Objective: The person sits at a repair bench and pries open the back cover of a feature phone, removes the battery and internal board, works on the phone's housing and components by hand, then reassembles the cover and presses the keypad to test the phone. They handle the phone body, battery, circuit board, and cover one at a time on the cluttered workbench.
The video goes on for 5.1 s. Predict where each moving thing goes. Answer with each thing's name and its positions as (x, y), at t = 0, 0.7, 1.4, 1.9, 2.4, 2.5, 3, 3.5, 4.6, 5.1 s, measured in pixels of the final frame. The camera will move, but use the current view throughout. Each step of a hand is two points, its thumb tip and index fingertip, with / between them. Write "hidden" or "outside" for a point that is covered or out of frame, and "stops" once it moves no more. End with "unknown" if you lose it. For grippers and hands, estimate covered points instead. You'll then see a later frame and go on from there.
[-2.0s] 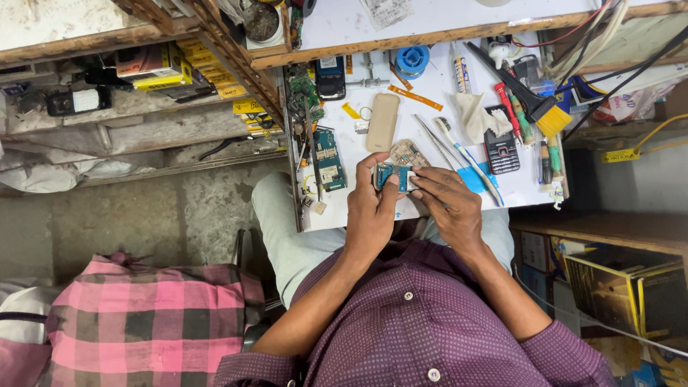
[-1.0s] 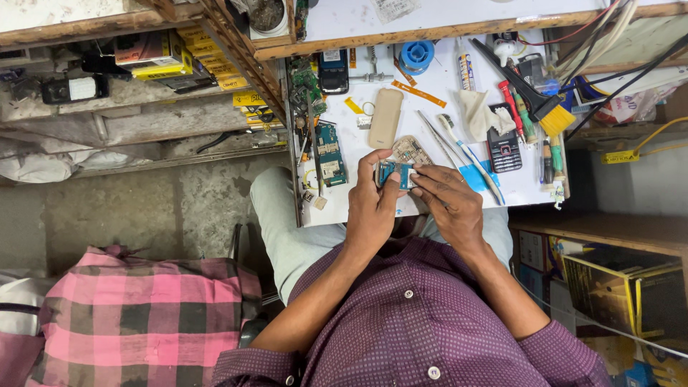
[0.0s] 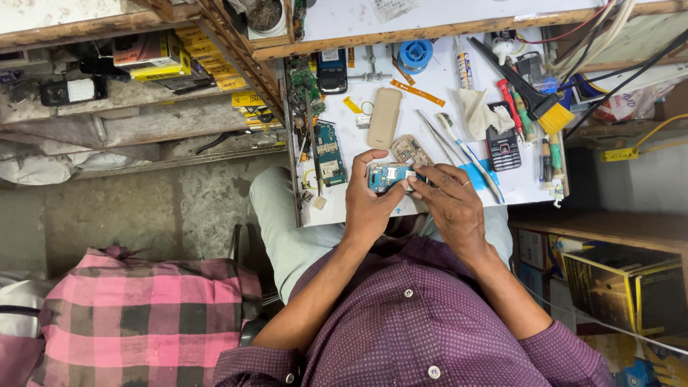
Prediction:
feature phone body with teal circuit board: (396, 176) (393, 179) (393, 180) (393, 180) (394, 181) (394, 181) (395, 183) (395, 187) (397, 193) (401, 189)
left hand: (405, 183)/(385, 154) (399, 185)/(378, 155) (399, 185)/(380, 156) (400, 186)/(382, 158) (401, 186)/(385, 161) (401, 187)/(384, 161) (401, 189)/(387, 167) (402, 192)/(390, 175) (404, 193)/(401, 185) (408, 200)/(406, 180)
right hand: (419, 195)/(412, 176) (420, 196)/(421, 175) (417, 195)/(417, 181) (418, 194)/(417, 179) (419, 195)/(419, 182) (418, 196)/(418, 182) (420, 192)/(420, 184) (418, 195)/(437, 170) (410, 198)/(411, 186) (415, 195)/(411, 173)

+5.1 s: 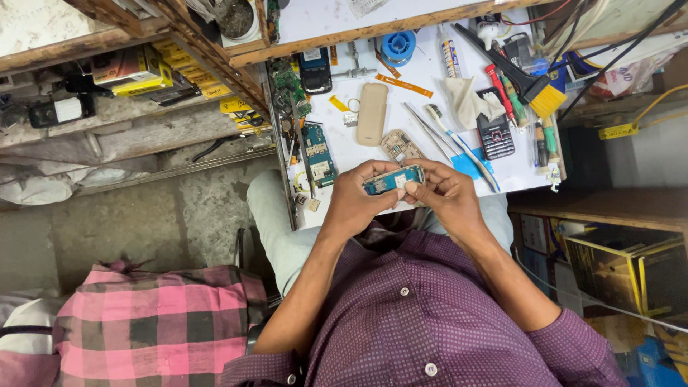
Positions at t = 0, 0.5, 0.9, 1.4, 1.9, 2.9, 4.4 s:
feature phone body with teal circuit board: (393, 181) (397, 162) (404, 170) (405, 172) (390, 190) (394, 198) (356, 168)
left hand: (401, 192)/(398, 172) (396, 172)/(390, 145) (393, 174)/(397, 156) (396, 183)/(400, 171) (389, 168)/(393, 161) (393, 184)/(398, 172) (351, 164)/(356, 151)
right hand: (408, 187)/(404, 164) (413, 181)/(417, 168) (412, 176)/(408, 167) (413, 180)/(408, 170) (400, 197)/(397, 184) (399, 196)/(398, 183) (408, 177)/(426, 136)

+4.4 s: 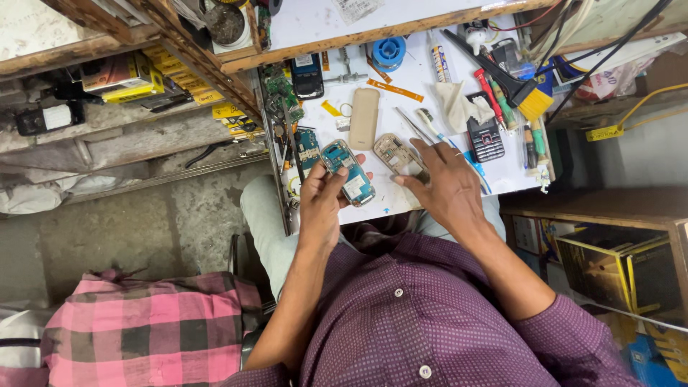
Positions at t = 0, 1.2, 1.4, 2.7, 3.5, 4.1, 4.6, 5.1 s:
feature phone body with teal circuit board: (348, 173) (371, 167) (371, 165) (372, 166) (399, 197) (406, 205) (404, 204) (400, 198)
beige inner phone housing frame: (401, 158) (410, 144) (403, 146) (345, 161) (376, 168) (384, 171) stops
left hand: (344, 169)/(348, 156) (339, 153)/(370, 136) (340, 149)/(375, 136) (349, 153)/(374, 136) (385, 196)/(386, 182) (394, 206)/(393, 192) (386, 204)/(384, 196) (378, 197)/(377, 189)
right hand: (400, 181)/(416, 140) (451, 146)/(426, 137) (439, 157)/(428, 133) (391, 181)/(394, 157) (407, 203)/(406, 187) (409, 209)/(406, 197) (415, 211)/(410, 192) (421, 199)/(419, 182)

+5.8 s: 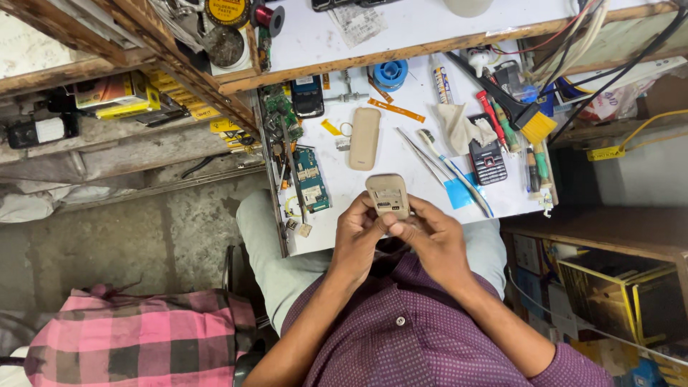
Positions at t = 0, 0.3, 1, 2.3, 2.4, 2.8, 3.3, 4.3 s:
feature phone body with teal circuit board: (389, 201) (390, 211) (403, 227) (410, 211) (402, 220) (407, 220) (406, 226) (402, 235)
beige inner phone housing frame: (388, 199) (390, 209) (403, 225) (410, 209) (401, 218) (407, 218) (406, 225) (402, 234)
left hand: (392, 215)/(390, 206) (385, 225)/(369, 190) (397, 232)/(398, 213) (399, 219)/(395, 202) (400, 223)/(396, 202) (395, 223)/(387, 207) (399, 230)/(399, 219) (398, 235)/(393, 228)
right hand: (395, 227)/(398, 198) (419, 220)/(410, 199) (413, 231)/(409, 214) (419, 212)/(417, 195) (410, 228)/(412, 208) (415, 229)/(415, 213) (412, 228)/(408, 223) (406, 238)/(404, 227)

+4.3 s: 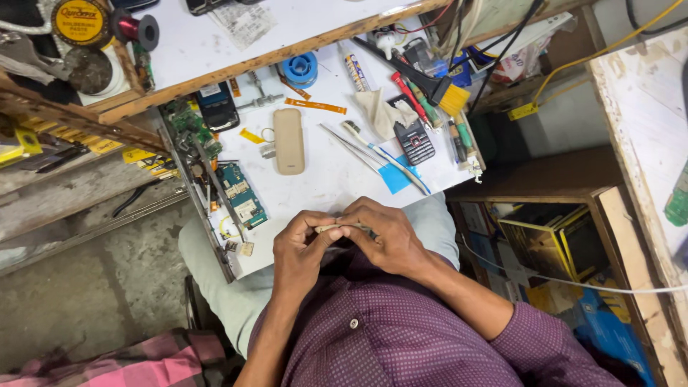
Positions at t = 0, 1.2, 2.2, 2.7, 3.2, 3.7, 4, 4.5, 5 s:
feature phone body with teal circuit board: (341, 229) (349, 227) (338, 227) (344, 223) (339, 223) (302, 235) (284, 222) (304, 206) (312, 209)
beige inner phone housing frame: (341, 228) (349, 226) (338, 226) (344, 221) (339, 221) (302, 235) (284, 222) (300, 205) hidden
beige phone back cover: (288, 141) (288, 141) (288, 141) (288, 141) (288, 141) (287, 138) (312, 127) (314, 197) (313, 205)
left hand: (338, 229)/(333, 223) (343, 232)/(338, 221) (338, 230)/(335, 222) (341, 228)/(337, 213) (334, 217)/(333, 209) (275, 218)/(278, 212) (260, 209)/(253, 193) (288, 190)/(291, 174) (294, 190)/(296, 173)
right hand: (344, 231)/(340, 220) (356, 229)/(352, 217) (348, 234)/(347, 222) (350, 228)/(349, 215) (344, 219)/(338, 212) (274, 160)/(297, 124) (309, 153)/(317, 101) (339, 222)/(314, 205) (339, 235)/(320, 215)

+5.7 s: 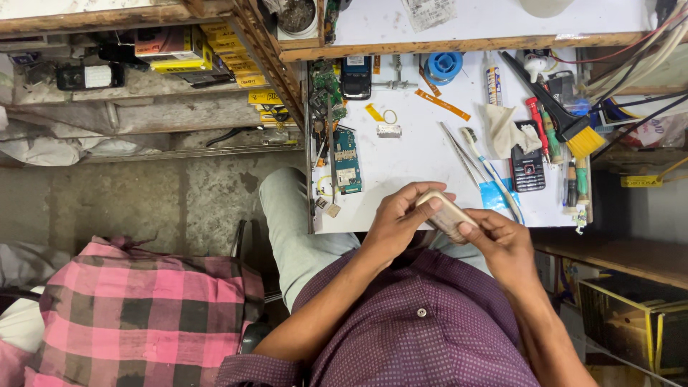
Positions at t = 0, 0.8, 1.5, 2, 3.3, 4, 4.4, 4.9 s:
feature phone body with teal circuit board: (446, 217) (452, 222) (437, 225) (426, 178) (398, 129) stops
spare teal phone circuit board: (346, 160) (346, 160) (346, 160) (346, 160) (350, 165) (356, 174) stops
long flat metal tool: (332, 157) (332, 157) (332, 157) (332, 157) (326, 150) hidden hidden (323, 191)
left hand: (437, 203)/(444, 190) (443, 217)/(442, 208) (438, 229)/(443, 217) (326, 180)/(322, 170) (328, 174)/(322, 180) (346, 132)/(333, 105) (347, 122)/(333, 98) (332, 115)/(321, 104)
right hand: (462, 226)/(458, 213) (466, 230)/(459, 215) (453, 232)/(447, 226) (417, 193)/(431, 177) (352, 200)/(345, 173) (371, 197)/(370, 175) stops

